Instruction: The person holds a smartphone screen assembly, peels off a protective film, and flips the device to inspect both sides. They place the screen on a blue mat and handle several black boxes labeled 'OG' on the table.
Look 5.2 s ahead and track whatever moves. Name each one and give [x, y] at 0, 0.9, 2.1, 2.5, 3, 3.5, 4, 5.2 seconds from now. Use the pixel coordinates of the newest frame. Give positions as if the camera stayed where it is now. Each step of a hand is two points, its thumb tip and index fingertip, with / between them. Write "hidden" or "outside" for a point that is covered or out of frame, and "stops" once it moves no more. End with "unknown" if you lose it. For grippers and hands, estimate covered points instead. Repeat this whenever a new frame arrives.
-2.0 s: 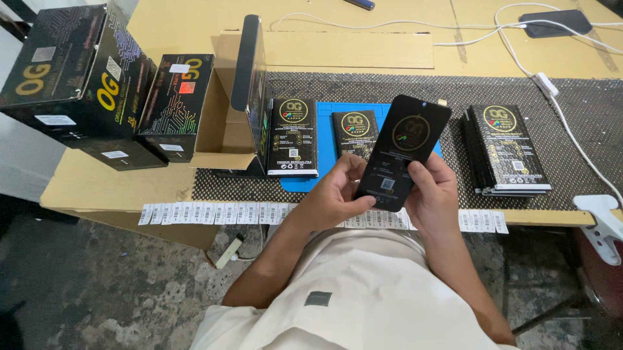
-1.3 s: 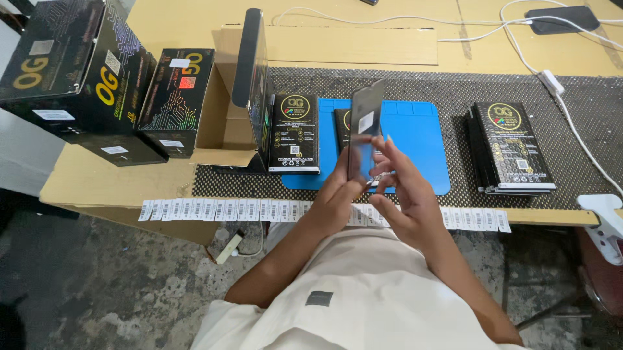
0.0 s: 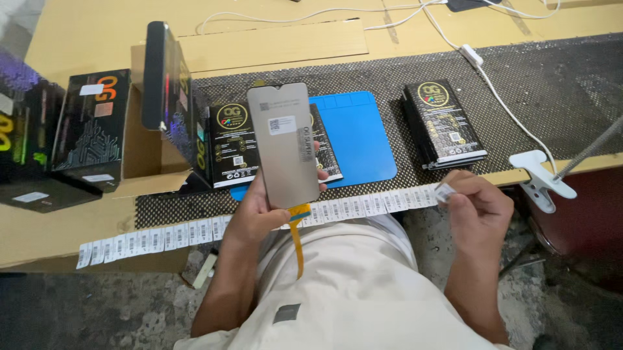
phone screen assembly: [284, 146] [315, 152] [323, 164] [263, 136] [301, 144] [366, 134] [414, 126] [439, 129]
white barcode sticker: [444, 192] [305, 167] [309, 175] [256, 141] hidden hidden hidden hidden
black OG screen sleeve: [325, 146] [325, 146] [325, 146] [325, 146] [325, 146] [325, 146] [301, 144] [326, 166]
left hand: [297, 220]/[301, 151] [316, 220]/[324, 173] [319, 230]/[333, 170] [279, 194]/[278, 139] [312, 204]/[300, 139] [336, 202]/[320, 148] [349, 205]/[340, 177] [326, 200]/[308, 140]
right hand: [445, 194]/[443, 204] [298, 170]/[322, 170] [333, 175]/[372, 97] [322, 216]/[328, 148] [321, 216]/[309, 156] [360, 164]/[358, 152] [396, 155]/[404, 141] [421, 163]/[429, 145]

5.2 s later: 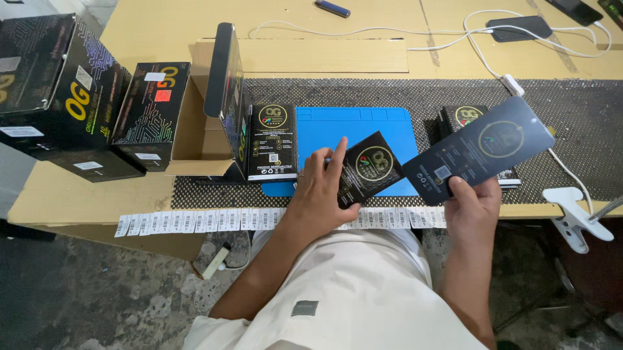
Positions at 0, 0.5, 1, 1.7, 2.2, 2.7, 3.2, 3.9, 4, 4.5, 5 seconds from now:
phone screen assembly: [479, 152] [491, 140] hidden hidden hidden hidden hidden hidden hidden hidden hidden
black OG screen sleeve: [362, 173] [376, 192] [375, 177] [457, 120] [481, 142] [474, 142] stops
black OG screen sleeve: [273, 142] [273, 142] [273, 142] [273, 142] [276, 140] [285, 150] [317, 154] [381, 218] [382, 222] [383, 225] [336, 153]
left hand: [356, 207]/[347, 146] [368, 222]/[371, 165] [370, 220]/[361, 152] [336, 188]/[330, 151] [308, 180]/[299, 156] [307, 181]/[294, 167] [318, 195]/[323, 165] [357, 255]/[384, 234] [358, 257]/[385, 236] [355, 258]/[382, 238] [354, 196]/[341, 163]
right hand: [456, 183]/[466, 166] [462, 178]/[477, 151] [405, 185]/[413, 142] [460, 175]/[478, 134] [491, 156]/[507, 146] [488, 174]/[484, 174] [416, 187]/[412, 178] [427, 200]/[412, 207] [429, 206]/[409, 211] [429, 227]/[414, 233] [540, 202]/[533, 178]

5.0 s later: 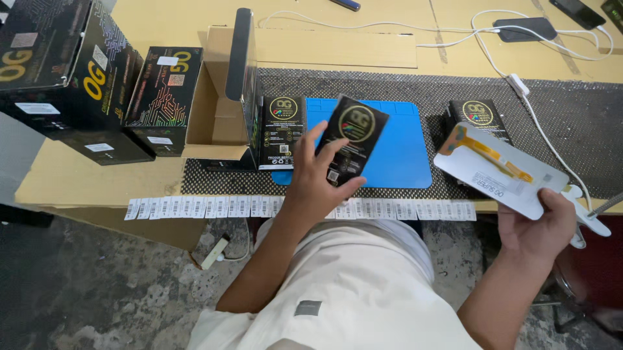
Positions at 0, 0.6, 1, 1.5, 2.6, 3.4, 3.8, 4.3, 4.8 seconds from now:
black OG screen sleeve: [348, 144] [335, 153] [327, 134] stops
phone screen assembly: [500, 170] [467, 181] [406, 171] [400, 145] [362, 108] [339, 95] [329, 90] [354, 106] [364, 115]
left hand: [363, 187]/[351, 154] [334, 196]/[356, 188] [351, 188]/[380, 168] [363, 207]/[395, 155] [349, 199]/[342, 117] [346, 167]/[332, 102] [342, 157]/[319, 95] [362, 160]/[354, 113] [369, 187]/[353, 121]
right hand: [542, 199]/[536, 176] [517, 198]/[506, 176] [453, 156]/[462, 171] [442, 97]/[424, 95] [377, 186]/[369, 203] [346, 203]/[349, 202] [359, 238]/[358, 215] [382, 209]/[386, 193] [385, 201]/[391, 192]

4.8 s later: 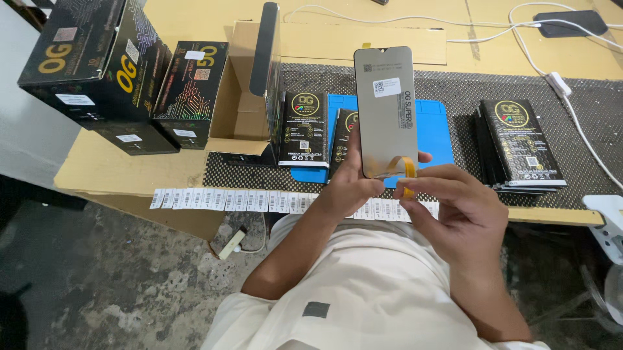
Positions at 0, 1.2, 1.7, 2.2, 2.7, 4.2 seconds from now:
phone screen assembly: [386, 113] [389, 116] [398, 125] [413, 168] [419, 177] [411, 136]
left hand: [388, 188]/[374, 119] [398, 170]/[381, 121] [391, 197]/[402, 148] [390, 226]/[418, 169] [393, 233]/[424, 169] [385, 187]/[383, 123]
right hand: [404, 203]/[410, 193] [378, 184]/[420, 119] [399, 209]/[399, 194] [422, 171]/[420, 154] [466, 144]/[424, 102] [402, 171]/[450, 116]

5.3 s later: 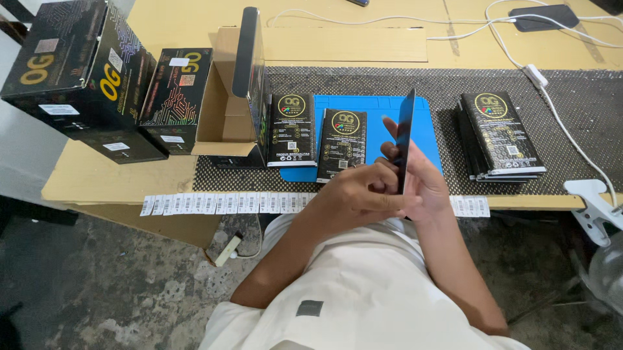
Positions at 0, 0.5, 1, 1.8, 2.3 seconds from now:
phone screen assembly: [404, 146] [404, 159] [390, 190] [381, 198] [389, 165]
left hand: [405, 216]/[413, 211] [408, 231]/[409, 228] [402, 196]/[407, 187] [389, 178]/[391, 164] [375, 221]/[377, 212]
right hand: [406, 164]/[387, 126] [403, 187]/[389, 128] [392, 215]/[379, 162] [378, 226]/[368, 172] [383, 188]/[393, 135]

